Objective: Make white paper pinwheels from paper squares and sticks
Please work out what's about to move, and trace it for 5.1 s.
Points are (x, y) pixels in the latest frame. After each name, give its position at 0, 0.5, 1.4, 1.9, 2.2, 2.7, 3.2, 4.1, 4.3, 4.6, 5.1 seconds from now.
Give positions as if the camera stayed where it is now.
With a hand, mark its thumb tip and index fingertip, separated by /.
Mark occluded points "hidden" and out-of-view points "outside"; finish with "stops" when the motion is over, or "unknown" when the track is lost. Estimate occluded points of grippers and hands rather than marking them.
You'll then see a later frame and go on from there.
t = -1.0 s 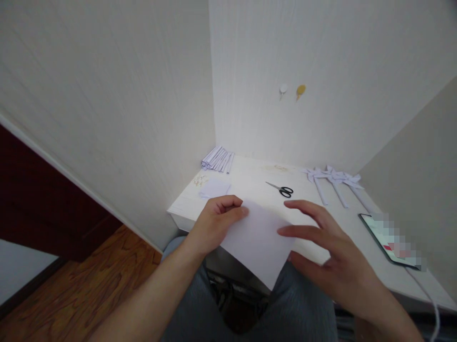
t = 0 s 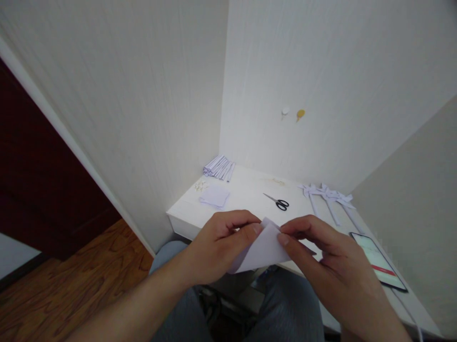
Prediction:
white paper square: (268, 247) (271, 248) (298, 232) (302, 230) (299, 229) (278, 245) (271, 223) (265, 233) (265, 232) (264, 232) (264, 224)
left hand: (265, 225)/(263, 244) (264, 231)/(267, 243) (270, 226)/(264, 226) (275, 225)/(269, 229) (267, 223)/(261, 235) (267, 245)/(256, 255) (259, 227)/(259, 241) (266, 239)/(265, 243) (265, 238)/(265, 241) (263, 237)/(267, 237) (265, 231)/(268, 233)
right hand: (282, 235)/(279, 240) (285, 235)/(284, 232) (315, 224)/(312, 223) (318, 222)/(318, 222) (317, 221)/(316, 222) (285, 226)/(282, 233) (275, 227)/(276, 217) (294, 213)/(286, 234) (295, 213)/(285, 233) (295, 213)/(282, 225) (270, 228)/(266, 238)

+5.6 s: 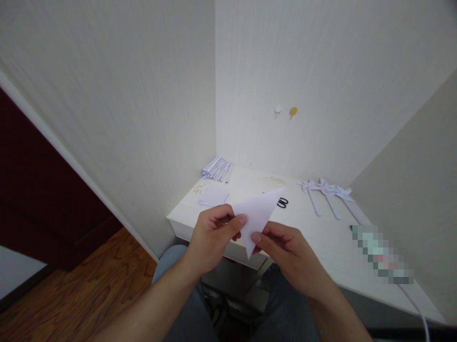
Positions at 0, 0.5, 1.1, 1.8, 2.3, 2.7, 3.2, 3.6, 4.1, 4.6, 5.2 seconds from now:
white paper square: (256, 215) (252, 207) (256, 221) (255, 235) (256, 238) (252, 235) (261, 216) (261, 213) (262, 218) (260, 232) (255, 233)
left hand: (251, 216)/(244, 229) (247, 211)/(239, 227) (251, 221)/(246, 233) (246, 223)/(242, 236) (247, 224)/(243, 239) (246, 221)/(239, 234) (243, 222)/(248, 225) (250, 224)/(250, 231) (248, 229)/(249, 234) (248, 226)/(248, 230) (255, 221)/(253, 235)
right hand: (251, 234)/(244, 242) (246, 239)/(245, 261) (261, 222)/(257, 231) (272, 214)/(265, 224) (275, 214)/(272, 226) (259, 227)/(261, 243) (275, 214)/(274, 229) (276, 213)/(273, 224) (288, 210)/(272, 216) (262, 219)/(264, 219) (264, 229)/(260, 223)

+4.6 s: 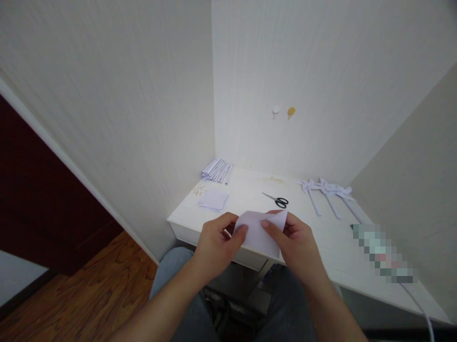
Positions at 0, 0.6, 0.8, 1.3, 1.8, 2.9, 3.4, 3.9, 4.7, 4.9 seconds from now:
white paper square: (259, 233) (254, 234) (251, 234) (249, 239) (249, 241) (251, 226) (253, 248) (253, 245) (257, 241) (256, 240)
left hand: (246, 226)/(247, 230) (254, 222)/(252, 235) (250, 222)/(248, 236) (251, 221)/(247, 234) (257, 230)/(248, 242) (248, 220)/(238, 229) (254, 233)/(254, 242) (252, 232)/(258, 242) (253, 231)/(254, 236) (253, 230)/(253, 234)
right hand: (260, 220)/(262, 220) (263, 229)/(258, 223) (255, 243)/(249, 225) (262, 233)/(258, 231) (251, 239)/(249, 223) (270, 234)/(264, 233) (261, 248)/(265, 256) (261, 241)/(266, 252) (261, 237)/(266, 231) (260, 233)/(261, 236)

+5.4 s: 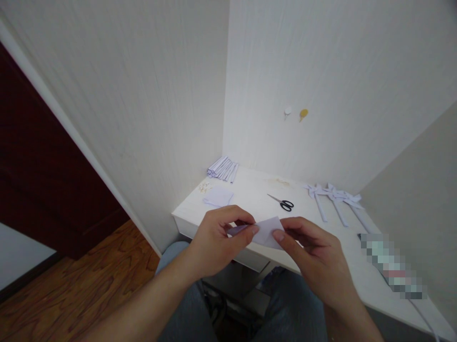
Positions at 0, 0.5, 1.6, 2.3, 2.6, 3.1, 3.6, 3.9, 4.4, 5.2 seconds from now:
white paper square: (267, 234) (272, 234) (275, 231) (273, 229) (270, 225) stops
left hand: (257, 228)/(257, 231) (260, 231)/(257, 234) (263, 223)/(252, 221) (259, 219)/(253, 216) (252, 211)/(256, 212) (251, 211)/(256, 212) (252, 213)/(256, 212) (252, 213)/(258, 212) (253, 212)/(257, 210) (256, 213)/(259, 211)
right hand: (272, 231)/(271, 231) (277, 227)/(275, 228) (282, 223)/(279, 220) (278, 226)/(277, 220) (280, 228)/(279, 222) (279, 225)/(279, 219) (279, 222)/(278, 218) (280, 220)/(279, 219) (281, 222)/(279, 218) (276, 229)/(278, 215)

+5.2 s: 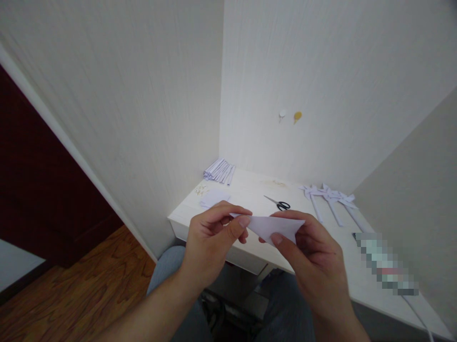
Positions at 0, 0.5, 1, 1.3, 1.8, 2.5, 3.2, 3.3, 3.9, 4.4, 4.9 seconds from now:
white paper square: (268, 228) (267, 228) (267, 231) (268, 233) (271, 236) (257, 255) (261, 219) (261, 217) (265, 210) (267, 210) (269, 207)
left hand: (251, 217)/(254, 215) (252, 219)/(254, 217) (254, 222)/(256, 221) (256, 226)/(258, 225) (254, 223)/(261, 227) (243, 236)/(237, 255) unknown
right hand: (271, 232)/(273, 218) (272, 231)/(270, 220) (271, 229)/(269, 222) (271, 227)/(270, 226) (274, 227)/(273, 227) (262, 247)/(261, 252) (265, 214)/(263, 211) (265, 212)/(263, 209) (268, 211)/(265, 210) (271, 210)/(267, 208) (274, 209)/(271, 207)

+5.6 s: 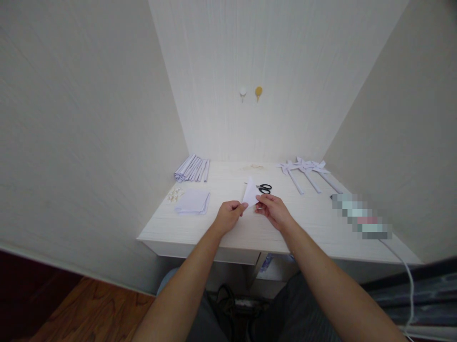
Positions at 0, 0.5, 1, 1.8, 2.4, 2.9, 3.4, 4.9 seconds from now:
white paper square: (251, 194) (251, 194) (247, 202) (245, 202) (245, 204) (247, 207) (248, 210) (250, 212)
left hand: (249, 203)/(240, 216) (250, 203)/(239, 217) (246, 202)/(238, 215) (243, 203)/(238, 203) (241, 205)/(238, 202) (245, 202)/(239, 205) (244, 201)/(238, 210) (238, 197)/(237, 208)

